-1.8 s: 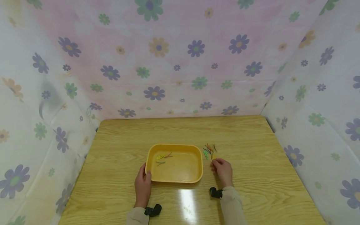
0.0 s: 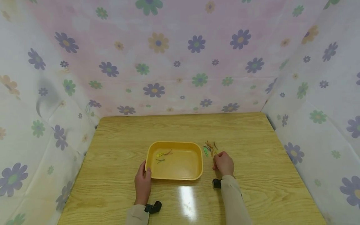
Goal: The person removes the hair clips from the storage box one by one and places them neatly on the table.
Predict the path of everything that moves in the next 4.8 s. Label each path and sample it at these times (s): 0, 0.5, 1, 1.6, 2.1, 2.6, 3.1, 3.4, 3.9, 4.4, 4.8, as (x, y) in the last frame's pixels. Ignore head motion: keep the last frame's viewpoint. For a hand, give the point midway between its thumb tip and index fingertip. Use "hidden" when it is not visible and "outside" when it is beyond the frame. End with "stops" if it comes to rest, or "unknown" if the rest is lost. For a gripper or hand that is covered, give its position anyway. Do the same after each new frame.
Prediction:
right hand: (221, 158) (221, 158) (220, 159) (219, 158) (218, 158) (218, 158) (217, 156) (215, 153) (207, 150) (200, 150) (194, 152)

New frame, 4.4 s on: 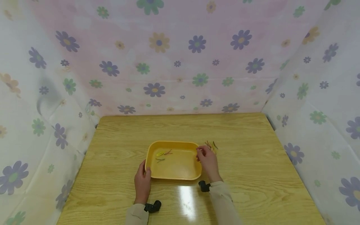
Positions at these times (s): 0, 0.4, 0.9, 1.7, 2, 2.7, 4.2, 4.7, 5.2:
light blue hair clip: (160, 160) (160, 160) (160, 160) (160, 160) (160, 160) (160, 160) (158, 165) (158, 167) (161, 164)
right hand: (200, 150) (194, 152) (186, 155) (171, 163) (169, 162) (165, 160) (162, 169) (164, 168) (167, 166)

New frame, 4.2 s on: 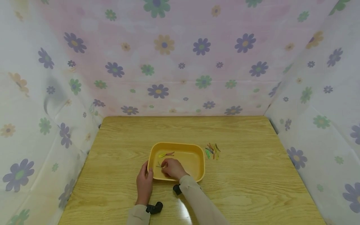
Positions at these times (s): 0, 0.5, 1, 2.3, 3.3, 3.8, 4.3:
light blue hair clip: (160, 166) (160, 168) (164, 165) (173, 158) (182, 155) (187, 151) (195, 151)
right hand: (165, 170) (166, 170) (170, 167) (178, 161) (186, 159) (191, 155) (200, 153)

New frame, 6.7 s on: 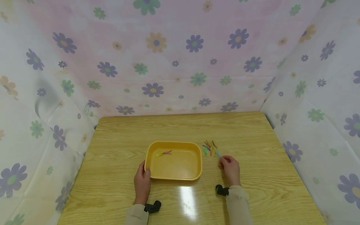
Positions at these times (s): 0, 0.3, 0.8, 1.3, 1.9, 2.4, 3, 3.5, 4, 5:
right hand: (225, 158) (225, 158) (225, 159) (225, 158) (226, 157) (225, 158) (225, 157) (226, 156) (224, 153) (205, 150)

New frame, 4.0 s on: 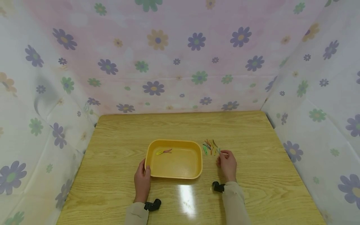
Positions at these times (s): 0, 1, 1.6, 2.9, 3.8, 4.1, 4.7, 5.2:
right hand: (224, 152) (206, 149) (194, 148) (180, 149) (173, 150) (172, 150) (168, 153) (169, 157)

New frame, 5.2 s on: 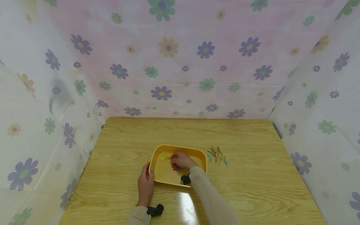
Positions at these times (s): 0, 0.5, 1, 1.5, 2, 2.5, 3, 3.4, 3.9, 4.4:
pink hair clip: (172, 157) (175, 160) (176, 161) (177, 163) (177, 162) (177, 159) (179, 159) (180, 160) stops
right hand: (173, 161) (178, 163) (181, 163) (181, 166) (181, 166) (180, 163) (182, 160) (183, 161) stops

